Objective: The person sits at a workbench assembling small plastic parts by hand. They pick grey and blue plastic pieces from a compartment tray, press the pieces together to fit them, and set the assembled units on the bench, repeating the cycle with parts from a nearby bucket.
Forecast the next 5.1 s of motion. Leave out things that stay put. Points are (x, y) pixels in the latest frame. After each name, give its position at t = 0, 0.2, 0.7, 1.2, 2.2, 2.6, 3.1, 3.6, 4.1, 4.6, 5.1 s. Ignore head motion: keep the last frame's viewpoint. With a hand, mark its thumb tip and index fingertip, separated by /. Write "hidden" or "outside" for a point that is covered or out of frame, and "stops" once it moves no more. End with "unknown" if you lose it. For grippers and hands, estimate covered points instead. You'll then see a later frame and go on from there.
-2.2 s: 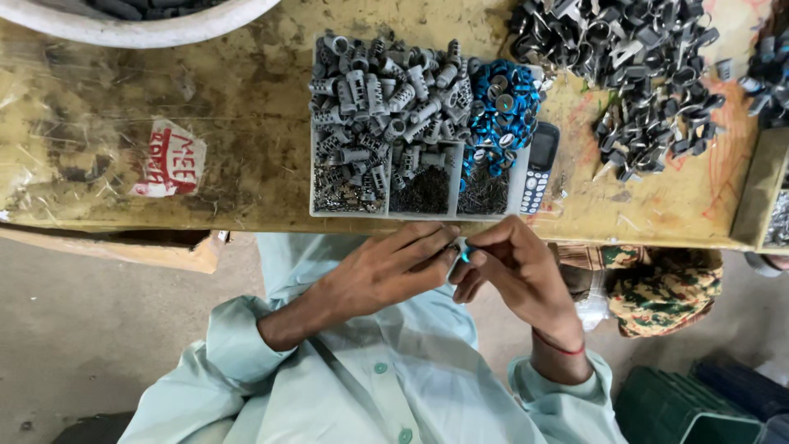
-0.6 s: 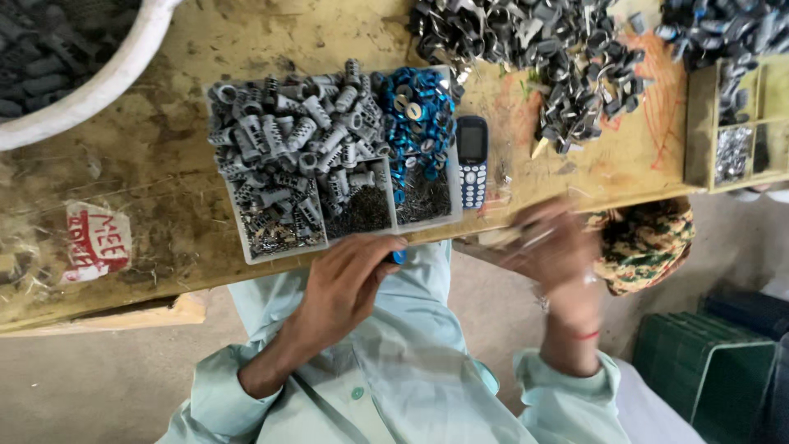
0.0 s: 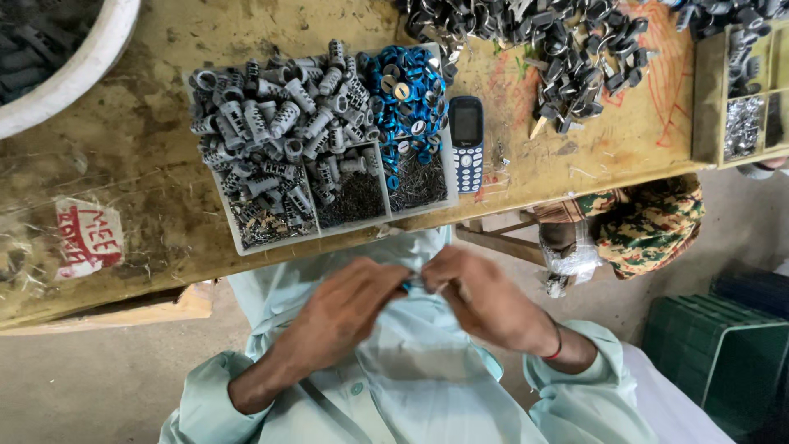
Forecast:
grey lock cylinder with blue cap: (406, 284) (406, 277) (522, 81) stops
pair of black-headed keys on a ring: (428, 282) (431, 280) (525, 109) stops
grey lock cylinder with blue cap: hidden hidden hidden hidden hidden hidden hidden (413, 192) (397, 245) (387, 260) (370, 276)
left hand: (391, 299)/(401, 270) (405, 292)/(404, 245) (384, 271)/(384, 224) (398, 280)/(410, 251) (404, 308)/(421, 291) (404, 258)/(403, 244) (382, 259)/(388, 258) (375, 258)/(383, 255) (383, 257)/(378, 260) (383, 265)/(369, 273) (358, 284)/(354, 283)
right hand: (435, 284)/(436, 272) (442, 282)/(432, 264) (556, 156)/(549, 130) (516, 170)/(516, 162) (514, 172)/(516, 164) (425, 250)/(428, 244) (409, 249)/(397, 234) (414, 203)/(402, 181) (408, 247)/(394, 232) (415, 257)/(388, 250) (409, 283)/(378, 265)

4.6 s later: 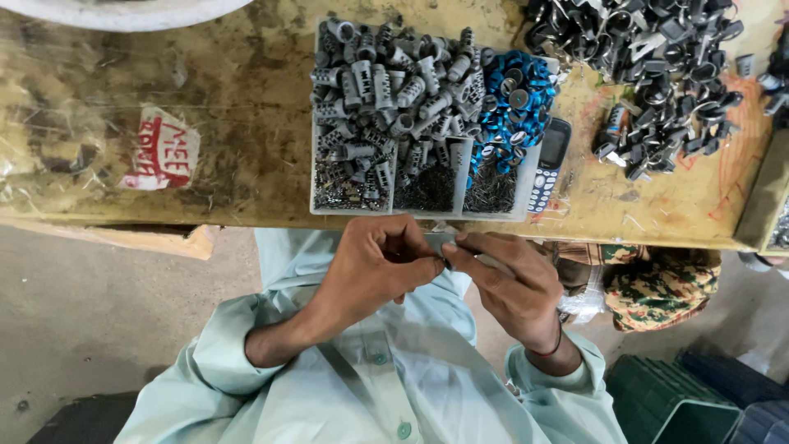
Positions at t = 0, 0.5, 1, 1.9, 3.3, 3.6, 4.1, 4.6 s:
grey lock cylinder with blue cap: (615, 118) (615, 118) (615, 118) (615, 118) (535, 206) (481, 219) (457, 223) hidden
pair of black-headed keys on a ring: (607, 147) (607, 147) (607, 147) (607, 147) (547, 247) (499, 250) (471, 253) hidden
grey lock cylinder with blue cap: (444, 259) (422, 270) (434, 270) (451, 261) (464, 251) (454, 250) (458, 260) hidden
left hand: (439, 263)/(422, 267) (405, 275)/(402, 273) (425, 274)/(428, 257) (420, 286)/(442, 271) (457, 264)/(467, 238) (436, 256)/(450, 235) (449, 271)/(448, 253) (346, 221)/(355, 198)
right hand: (468, 263)/(452, 250) (458, 288)/(443, 262) (457, 262)/(455, 236) (462, 269)/(468, 252) (537, 254)/(579, 255) (482, 262)/(528, 269) (443, 288)/(480, 251) (469, 208)/(473, 195)

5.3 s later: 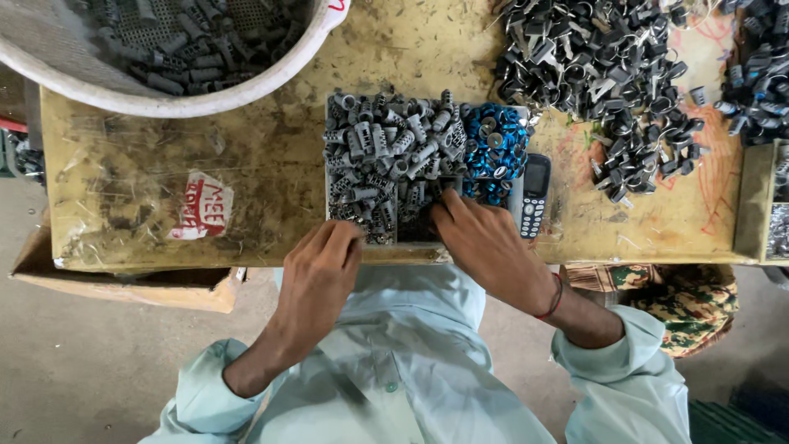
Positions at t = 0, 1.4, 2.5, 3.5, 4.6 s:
grey lock cylinder with blue cap: hidden hidden hidden (433, 208) (446, 273)
left hand: (361, 244)/(356, 232) (426, 254)/(429, 249) (445, 262)/(449, 256) (438, 290)/(441, 284) (439, 279)/(432, 281)
right hand: (452, 243)/(439, 215) (440, 250)/(443, 231) (460, 271)/(467, 261) (433, 210)/(442, 192) (467, 274)/(455, 264)

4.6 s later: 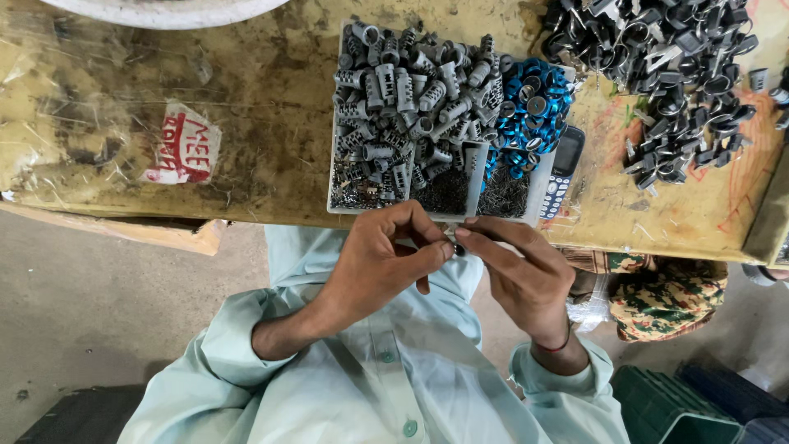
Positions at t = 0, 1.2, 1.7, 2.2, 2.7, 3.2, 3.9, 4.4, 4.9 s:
grey lock cylinder with blue cap: (455, 244) (463, 253) (459, 247) (457, 263) (467, 262) (472, 260) (469, 272) hidden hidden
left hand: (447, 250)/(438, 250) (450, 268)/(460, 260) (438, 266)/(458, 254) (445, 269)/(471, 241) (454, 269)/(477, 250) (461, 269)/(482, 246) (457, 288)/(475, 255) (350, 215)/(364, 190) (338, 215)/(359, 188)
right hand: (475, 247)/(467, 236) (519, 194)/(522, 179) (505, 218)/(511, 208) (468, 265)/(483, 240) (629, 167)/(637, 160) (679, 178)/(667, 186) (483, 283)/(475, 220) (463, 219)/(454, 194) (465, 208)/(457, 180)

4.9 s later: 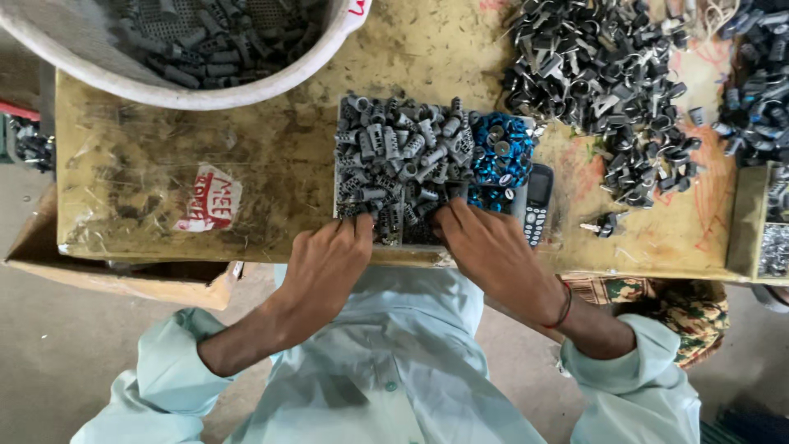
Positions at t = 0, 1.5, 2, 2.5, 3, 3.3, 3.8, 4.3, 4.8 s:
left hand: (341, 260)/(359, 234) (390, 255)/(395, 240) (439, 252)/(441, 239) (442, 258)/(450, 247) (434, 261)/(438, 239) (434, 288)/(436, 280) (430, 286)/(431, 276) (442, 281)/(443, 270) (455, 274)/(456, 267)
right hand: (456, 246)/(446, 222) (457, 237)/(451, 235) (459, 251)/(457, 248) (457, 255)/(453, 257) (450, 267)/(453, 258) (455, 279)/(452, 268) (491, 245)/(494, 235) (494, 248)/(496, 234) (500, 258)/(494, 254)

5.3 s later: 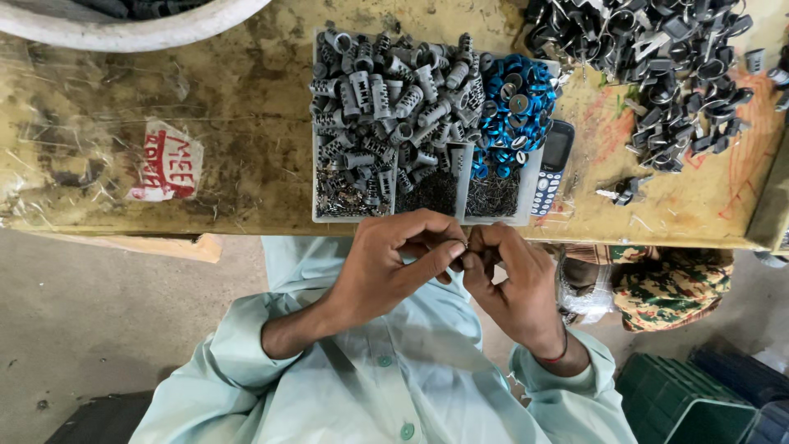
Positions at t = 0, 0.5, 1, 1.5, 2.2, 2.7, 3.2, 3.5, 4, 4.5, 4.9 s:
pair of black-headed keys on a ring: (624, 190) (624, 190) (624, 190) (624, 190) (624, 190) (624, 190) (624, 190) (624, 190) (624, 190) (601, 210) (500, 254)
grey lock cylinder with blue cap: hidden hidden hidden (469, 242) (452, 245) (457, 247) (467, 255) (460, 254) (461, 275) (455, 260) (463, 259)
left hand: (455, 249)/(457, 241) (456, 250)/(459, 243) (437, 254)/(441, 254) (448, 252)/(446, 251) (452, 255)/(450, 232) (448, 266)/(456, 254) (434, 270)/(455, 258) (429, 280)/(444, 262) (448, 285)/(459, 262) (450, 274)/(463, 250) (454, 268)/(469, 242)
right hand: (469, 256)/(479, 244) (472, 249)/(481, 238) (447, 200)/(449, 178) (473, 248)/(468, 222) (449, 257)/(461, 219) (529, 181)/(540, 174) (485, 261)/(474, 247) (475, 254)/(473, 248) (500, 258)/(499, 231) (629, 213)/(639, 215) (516, 255)/(514, 241)

